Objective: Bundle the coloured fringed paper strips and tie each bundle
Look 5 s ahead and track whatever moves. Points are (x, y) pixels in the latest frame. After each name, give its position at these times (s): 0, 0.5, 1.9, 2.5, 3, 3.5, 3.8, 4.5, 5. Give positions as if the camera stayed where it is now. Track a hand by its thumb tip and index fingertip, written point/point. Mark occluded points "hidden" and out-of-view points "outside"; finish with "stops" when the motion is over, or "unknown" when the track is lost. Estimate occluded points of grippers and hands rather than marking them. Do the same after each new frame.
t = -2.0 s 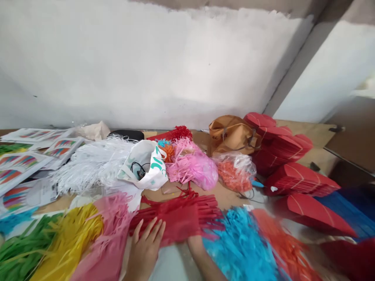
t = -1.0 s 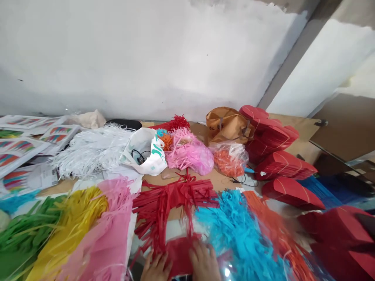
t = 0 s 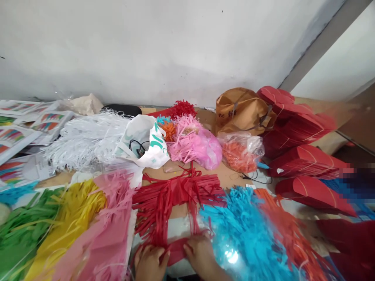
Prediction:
red fringed paper sheet: (176, 251) (178, 250) (176, 245) (176, 243) (173, 243) (178, 243) stops
left hand: (167, 250)/(166, 258) (167, 246)/(166, 253) (166, 250)/(166, 252) (164, 241)/(165, 242) unknown
right hand: (187, 246)/(188, 251) (189, 243)/(189, 248) (187, 241)/(189, 246) (188, 239)/(187, 237) (181, 240)/(184, 241) (181, 246)/(184, 242) (188, 244)/(190, 241) (188, 238)/(191, 238) (184, 239)/(185, 240)

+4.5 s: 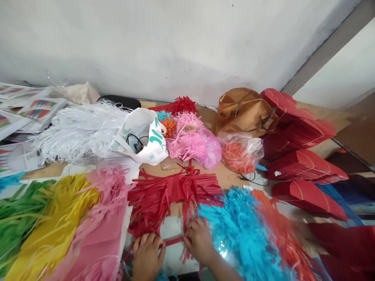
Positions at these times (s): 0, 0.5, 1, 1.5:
left hand: (160, 242)/(161, 245) (165, 245)/(169, 244) (163, 244)/(169, 243) (162, 242)/(164, 246)
right hand: (184, 237)/(186, 237) (179, 238)/(180, 239) (175, 242)/(177, 242) (184, 240)/(185, 242)

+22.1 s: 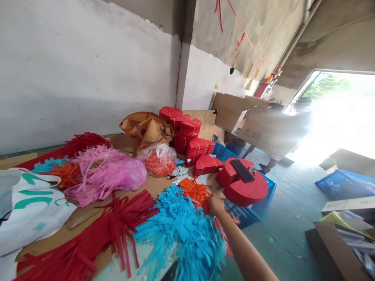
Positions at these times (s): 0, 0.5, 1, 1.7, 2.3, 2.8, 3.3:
thin pale string: hidden hidden hidden outside (199, 233) hidden hidden
right hand: (207, 198)/(210, 199) (213, 199)/(215, 200) outside outside unknown

